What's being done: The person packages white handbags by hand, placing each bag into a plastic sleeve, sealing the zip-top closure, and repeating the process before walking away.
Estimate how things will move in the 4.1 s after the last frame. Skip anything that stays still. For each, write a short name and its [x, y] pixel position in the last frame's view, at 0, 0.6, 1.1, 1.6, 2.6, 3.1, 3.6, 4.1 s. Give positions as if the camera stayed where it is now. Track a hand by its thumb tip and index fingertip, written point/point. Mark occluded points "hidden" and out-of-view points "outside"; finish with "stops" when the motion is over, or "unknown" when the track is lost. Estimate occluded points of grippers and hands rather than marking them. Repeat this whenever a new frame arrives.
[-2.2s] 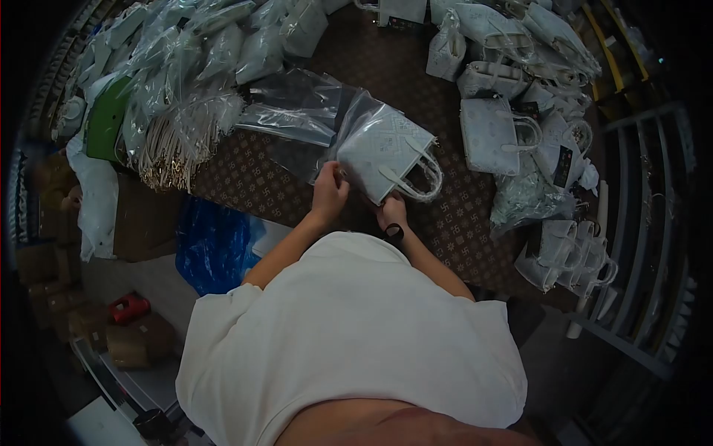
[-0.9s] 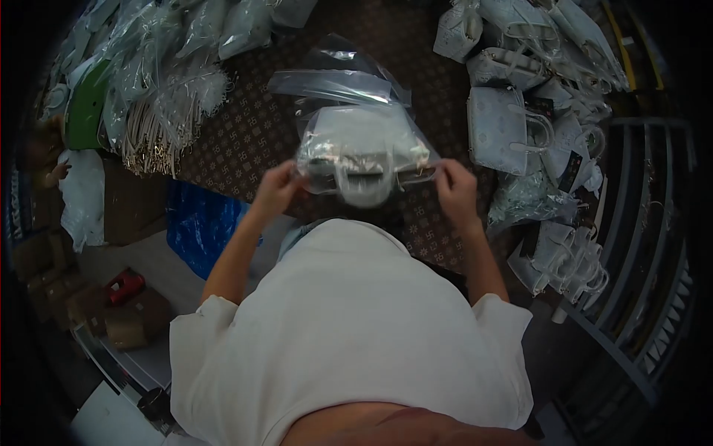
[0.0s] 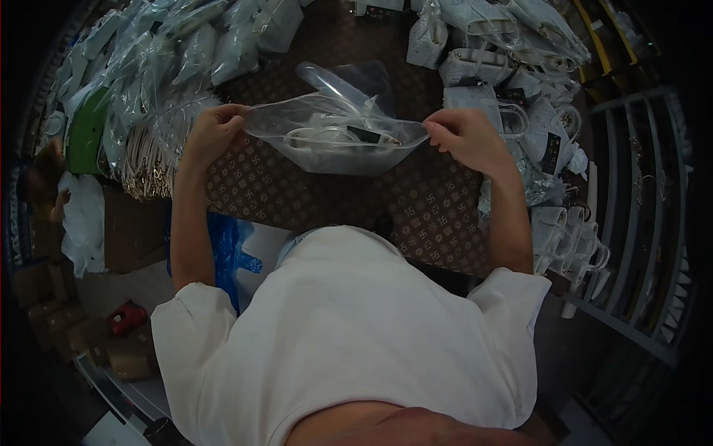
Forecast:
white handbag: [343, 145] [354, 144] [396, 146] [367, 145] [381, 143] [354, 138] [357, 151] [360, 143]
clear plastic zip sleeve: [336, 134] [347, 133] [339, 109] [352, 132] [364, 138] [354, 132] [352, 141] [349, 137]
left hand: [242, 118]/[251, 114] [323, 121]/[335, 113] [388, 144]/[387, 137] [308, 169]/[310, 166] [351, 149]/[354, 151] [350, 169]/[344, 167] [377, 119]/[368, 107] [362, 95]/[361, 93]
right hand: [436, 130]/[434, 130] [424, 137]/[425, 131] [426, 131]/[426, 126] [426, 134]/[421, 128] [428, 144]/[429, 140] [420, 152]/[421, 146] [420, 134]/[421, 131] [425, 128]/[426, 124]

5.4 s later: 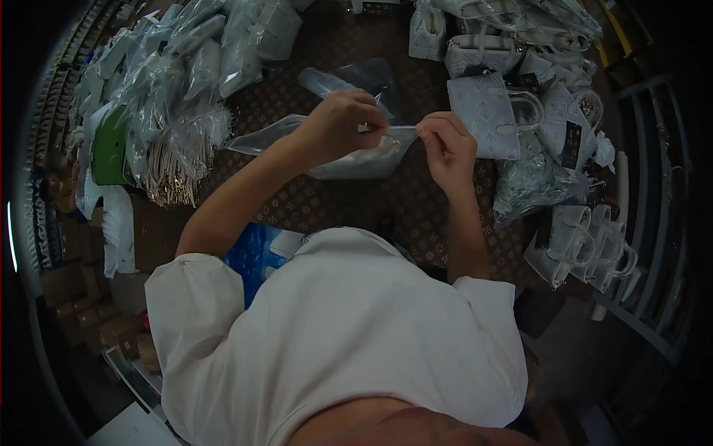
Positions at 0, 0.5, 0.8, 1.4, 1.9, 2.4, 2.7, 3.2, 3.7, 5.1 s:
white handbag: [359, 159] [329, 158] [321, 153] [226, 95] [177, 33] [188, 33] [188, 33] hidden hidden hidden
clear plastic zip sleeve: [334, 151] [330, 150] [320, 145] [217, 87] [173, 33] [186, 33] [186, 33] hidden hidden hidden
clear plastic zip sleeve: [356, 83] [356, 83] [356, 83] [356, 83] [356, 83] [330, 98] [318, 115] [347, 131] [326, 109] [339, 117]
left hand: [378, 137]/[382, 130] [245, 144]/[246, 137] [243, 139]/[241, 124] [160, 99]/[168, 93] [184, 54]/[180, 50] [313, 100]/[315, 103] [302, 102]/[304, 105] [327, 141]/[327, 132] [330, 136]/[329, 123] [357, 170]/[357, 160]
right hand: [424, 131]/[421, 129] [440, 132]/[441, 133] [443, 132]/[444, 133] [413, 108]/[415, 108] [355, 107]/[363, 111] [344, 129]/[349, 124] [341, 121]/[342, 121] [362, 132]/[361, 128] [372, 134]/[373, 130] [355, 161]/[361, 170]

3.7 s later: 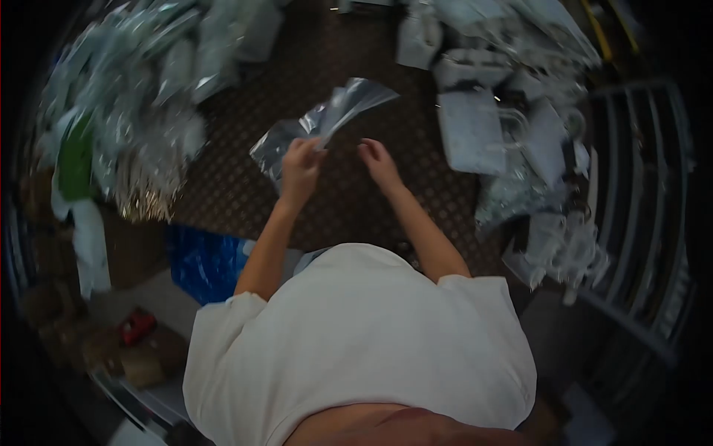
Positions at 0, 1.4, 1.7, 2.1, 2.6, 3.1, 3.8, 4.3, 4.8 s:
clear plastic zip sleeve: [317, 125] [326, 130] [310, 141] [334, 146] [317, 151] [304, 129] [290, 125] [276, 138] [298, 134]
white handbag: [471, 130] [471, 130] [471, 130] [471, 130] [471, 130] [464, 131] [364, 185] [347, 145] [344, 143]
left hand: [322, 154]/[321, 141] [347, 187]/[347, 176] [298, 152]/[299, 150] [304, 177]/[304, 174] [264, 116]/[272, 121] [292, 128]/[290, 127] [296, 119]/[294, 118] [296, 180]/[292, 176] [312, 183]/[307, 181]
right hand: [360, 147]/[360, 142] [344, 177]/[349, 185] [348, 203]/[354, 203] [389, 140]/[394, 135] [385, 195]/[385, 190] [495, 147]/[509, 143] [405, 190]/[401, 190] [369, 160]/[363, 151] [363, 158]/[357, 150]

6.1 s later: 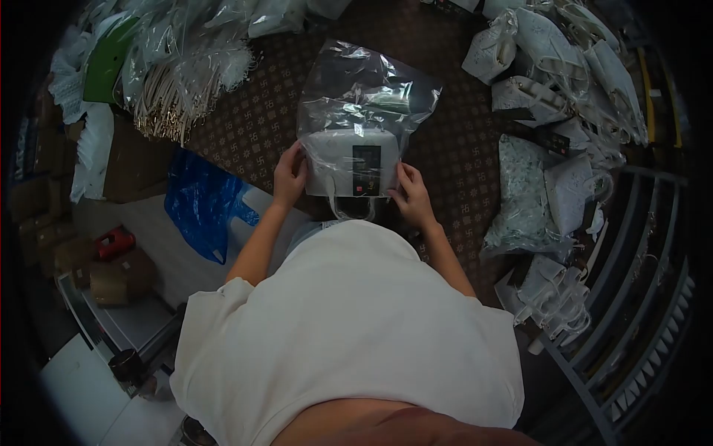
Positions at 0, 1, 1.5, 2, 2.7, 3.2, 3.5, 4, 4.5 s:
clear plastic zip sleeve: [362, 117] [367, 163] [383, 162] [375, 159] [384, 163] [392, 166] [384, 165] [380, 143] [266, 76]
white handbag: [352, 163] [367, 141] [380, 165] [382, 167] [416, 188] [392, 169] [378, 168] [367, 155] [272, 91]
left hand: [305, 157]/[301, 146] [270, 153]/[276, 153] [294, 140]/[291, 138] [265, 123]/[268, 125] [467, 184]/[468, 180] [390, 153]/[399, 146] [294, 136]/[299, 127] [287, 131]/[290, 94] [230, 82]/[238, 79]
right hand: [393, 188]/[397, 162] [461, 184]/[462, 167] [478, 184]/[479, 174] [477, 180]/[479, 174] [479, 190]/[481, 188] [485, 185]/[485, 183] [489, 179]/[488, 178] [491, 161]/[488, 160] [254, 0]/outside

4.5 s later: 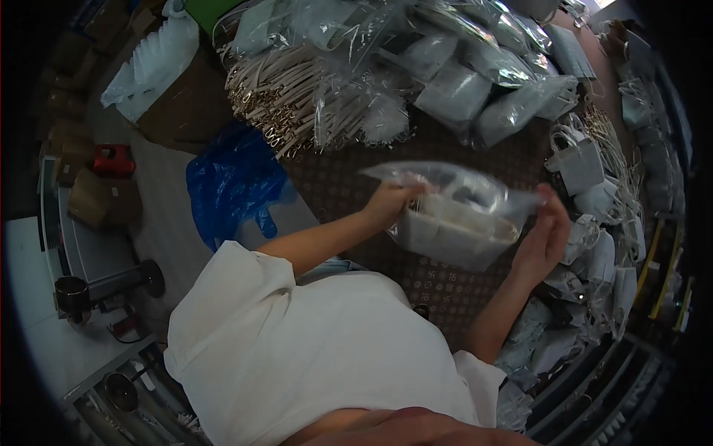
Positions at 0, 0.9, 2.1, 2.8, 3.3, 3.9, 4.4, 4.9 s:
clear plastic zip sleeve: [457, 210] [455, 67] hidden hidden hidden hidden hidden hidden
white handbag: [455, 229] [454, 74] hidden hidden hidden hidden hidden hidden
clear plastic zip sleeve: hidden [360, 137] [459, 314] [456, 264] [452, 255] [450, 256] [483, 282] [484, 272]
bunch of clear plastic sleeves: [351, 84] [355, 86] [514, 147] stops
left hand: [421, 184]/[431, 188] [335, 111]/[333, 108] [463, 309]/[482, 285] [455, 237]/[448, 231] [455, 299]/[458, 288] [445, 239]/[443, 239] [461, 260]/[455, 263] [497, 243]/[489, 241]
right hand: [548, 215]/[551, 203] [391, 188]/[391, 180] [506, 315]/[499, 296] [487, 281]/[481, 281] [461, 286]/[457, 292] [448, 296]/[450, 298] [485, 308]/[498, 303] [499, 421]/[504, 424]

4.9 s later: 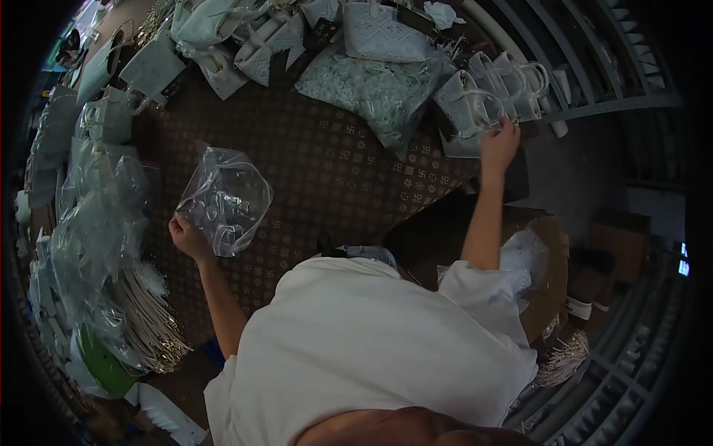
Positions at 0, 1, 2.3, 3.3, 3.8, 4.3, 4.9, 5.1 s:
white handbag: [466, 111] [347, 185] [211, 232] [203, 225] [252, 263] [191, 281] [211, 284] [207, 279]
clear plastic zip sleeve: [225, 201] [218, 219] [172, 217] [172, 229] [236, 239] [197, 270] [204, 273] [204, 270]
left hand: [178, 213]/[185, 215] [198, 219]/[198, 217] [187, 269]/[188, 268] [213, 251]/[206, 254] [251, 302]/[256, 294] [168, 303]/[167, 294] [177, 310]/[177, 300] [183, 314]/[183, 305]
right hand: [491, 124]/[498, 115] [403, 173]/[401, 166] [262, 276]/[259, 271] [190, 184]/[187, 176] [290, 236]/[279, 228] [215, 213]/[195, 205] [219, 209]/[211, 203] [211, 202]/[207, 195]

